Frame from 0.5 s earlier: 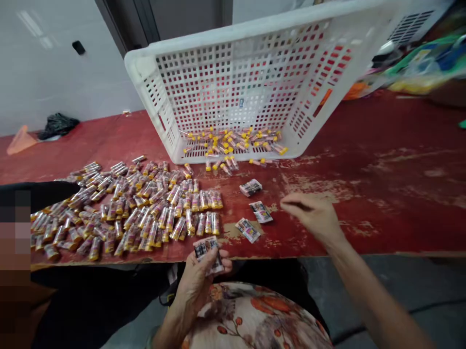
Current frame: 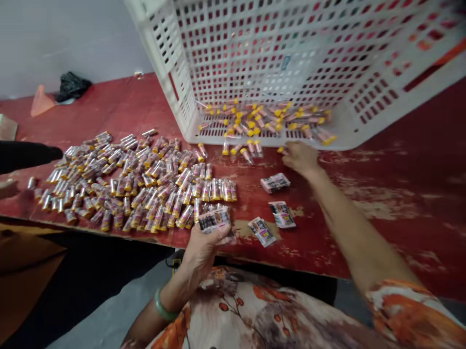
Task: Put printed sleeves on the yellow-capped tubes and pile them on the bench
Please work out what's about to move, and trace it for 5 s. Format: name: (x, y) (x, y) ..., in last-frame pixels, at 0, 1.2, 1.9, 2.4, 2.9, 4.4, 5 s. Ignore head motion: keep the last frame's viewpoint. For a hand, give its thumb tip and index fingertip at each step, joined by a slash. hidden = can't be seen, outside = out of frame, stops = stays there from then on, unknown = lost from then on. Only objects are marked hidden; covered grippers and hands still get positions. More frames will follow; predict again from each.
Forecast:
stack of printed sleeves: (216, 222) (209, 219) (208, 220) (205, 219) (217, 221) (213, 232) (208, 230)
yellow-capped clear tube: (286, 151) (252, 237) (256, 233) (250, 235) (241, 242) (229, 256) (245, 257)
left hand: (232, 226)/(224, 221) (227, 223)/(221, 216) (225, 222)/(215, 213) (221, 221)/(212, 210) (226, 222)/(231, 228) (220, 231)/(224, 238) (224, 232)/(219, 225)
right hand: (285, 153)/(285, 154) (246, 218)/(245, 221) (262, 236)/(260, 222) (253, 239)/(252, 221) (245, 246)/(245, 232) (232, 256)/(231, 245) (239, 246)/(238, 241)

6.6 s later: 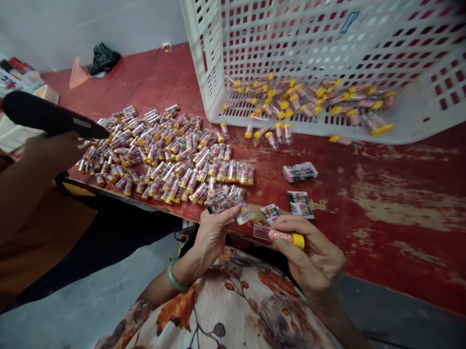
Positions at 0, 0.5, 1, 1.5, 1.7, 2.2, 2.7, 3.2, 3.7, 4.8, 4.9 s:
stack of printed sleeves: (222, 204) (231, 210) (227, 204) (230, 207) (230, 207) (228, 208) (231, 208) (234, 205) (233, 205) (244, 219) (244, 219)
yellow-capped clear tube: (275, 240) (275, 243) (292, 240) (282, 239) (280, 237) (288, 239) (286, 242) (266, 230) (269, 233) (262, 217) (261, 217)
left hand: (242, 206)/(236, 202) (253, 217)/(247, 209) (249, 209)/(243, 202) (251, 210)/(245, 206) (248, 210)/(243, 206) (250, 211)/(246, 209) (252, 212)/(248, 210) (254, 214)/(248, 214) (257, 217)/(251, 214) (265, 232)/(261, 221) (265, 233)/(261, 222)

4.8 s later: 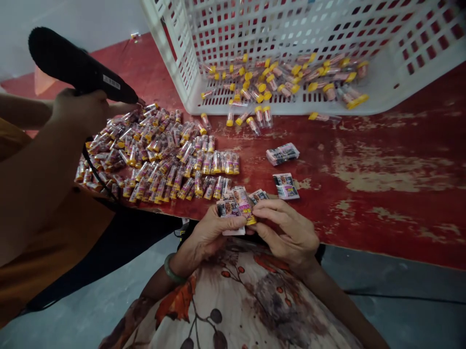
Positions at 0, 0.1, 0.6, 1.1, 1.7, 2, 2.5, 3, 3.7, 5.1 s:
stack of printed sleeves: (229, 210) (228, 211) (227, 211) (225, 211) (219, 207) (210, 205) (213, 209) (205, 214) (175, 214) (190, 210)
yellow-capped clear tube: (245, 206) (244, 206) (242, 206) (242, 205) (237, 204) (228, 199) (232, 202) (223, 209) (216, 190) (223, 188)
left hand: (248, 221)/(246, 210) (248, 221)/(245, 211) (247, 221)/(246, 208) (244, 218)/(245, 208) (236, 215)/(238, 206) (225, 210)/(229, 203) (230, 214)/(233, 206) (220, 221)/(224, 214) (184, 206)/(190, 207) (200, 208)/(202, 207)
right hand: (257, 220)/(253, 214) (259, 220)/(253, 214) (253, 222)/(248, 218) (252, 219)/(247, 218) (247, 198)/(244, 187) (236, 207)/(239, 188) (238, 217)/(231, 215) (216, 208)/(217, 192) (208, 186)/(215, 174) (236, 143)/(239, 145)

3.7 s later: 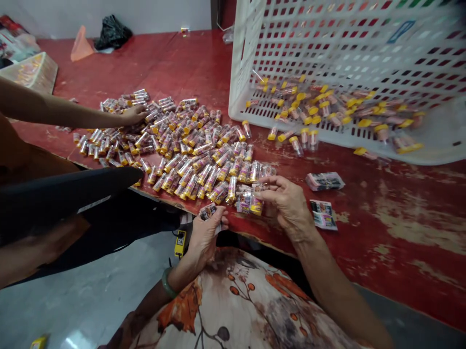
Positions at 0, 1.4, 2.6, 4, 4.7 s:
stack of printed sleeves: (209, 213) (229, 214) (255, 203) (253, 207) (264, 217)
yellow-capped clear tube: (257, 199) (272, 199) stops
yellow-capped clear tube: (314, 140) (314, 140) (295, 209) (284, 236) (281, 222)
left hand: (224, 208)/(224, 210) (242, 214)/(241, 213) (280, 211)/(267, 197) (277, 209)/(264, 206) (296, 227)/(280, 217)
right hand: (256, 194)/(261, 183) (286, 156)/(285, 158) (296, 213)/(294, 208) (282, 244)/(308, 242) (299, 240)/(304, 238)

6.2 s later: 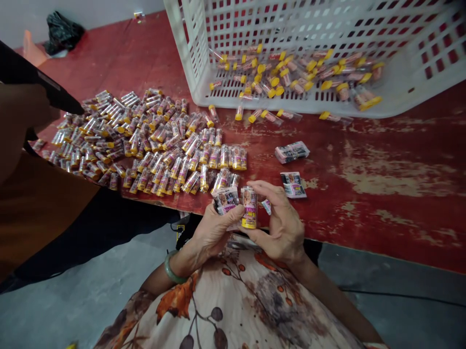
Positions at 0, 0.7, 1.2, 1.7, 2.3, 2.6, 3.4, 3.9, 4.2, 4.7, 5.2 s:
stack of printed sleeves: (226, 200) (224, 204) (225, 205) (224, 207) (218, 200) (192, 199) (201, 190) (232, 196) (241, 204) (248, 203) (236, 196)
yellow-capped clear tube: (249, 207) (246, 209) (246, 211) (246, 211) (239, 206) (221, 170) (226, 178) stops
yellow-capped clear tube: (272, 117) (272, 117) (272, 117) (272, 117) (272, 117) (272, 117) (272, 115) (267, 204) (275, 203) (278, 201) (274, 207)
left hand: (246, 207)/(245, 200) (246, 216)/(244, 201) (248, 220)/(245, 205) (249, 224)/(246, 206) (238, 212)/(237, 198) (204, 192)/(212, 195) (215, 190)/(217, 191) (256, 206)/(247, 192) (251, 196)/(253, 194) (248, 190)/(252, 189) (256, 199)/(245, 191)
right hand: (247, 222)/(255, 189) (249, 224)/(253, 193) (250, 225)/(254, 194) (252, 225)/(253, 195) (245, 219)/(242, 188) (222, 178)/(219, 152) (267, 131)/(265, 120) (252, 195)/(250, 186) (261, 199)/(251, 187) (263, 200)/(250, 186) (259, 207)/(257, 202)

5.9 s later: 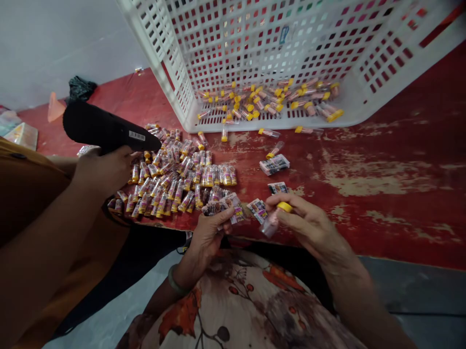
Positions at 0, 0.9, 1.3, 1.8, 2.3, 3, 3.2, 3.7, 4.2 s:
stack of printed sleeves: (218, 207) (216, 213) (217, 215) (216, 214) (223, 218) (228, 224) stops
yellow-capped clear tube: (275, 219) (272, 232) (262, 235) (240, 221) (241, 216) (247, 218) (247, 221) (245, 219) (244, 218)
left hand: (235, 208)/(227, 214) (227, 209)/(223, 212) (230, 211)/(227, 214) (236, 213)/(233, 221) (243, 222)/(240, 223) (250, 232)/(246, 228) (249, 233)/(246, 231) stops
right hand: (271, 212)/(266, 205) (276, 239)/(279, 227) (264, 239)/(265, 236) (248, 243)/(243, 231) (253, 235)/(249, 225) (258, 235)/(251, 235) (259, 237)/(252, 238) (256, 241)/(250, 244) (256, 236)/(253, 240)

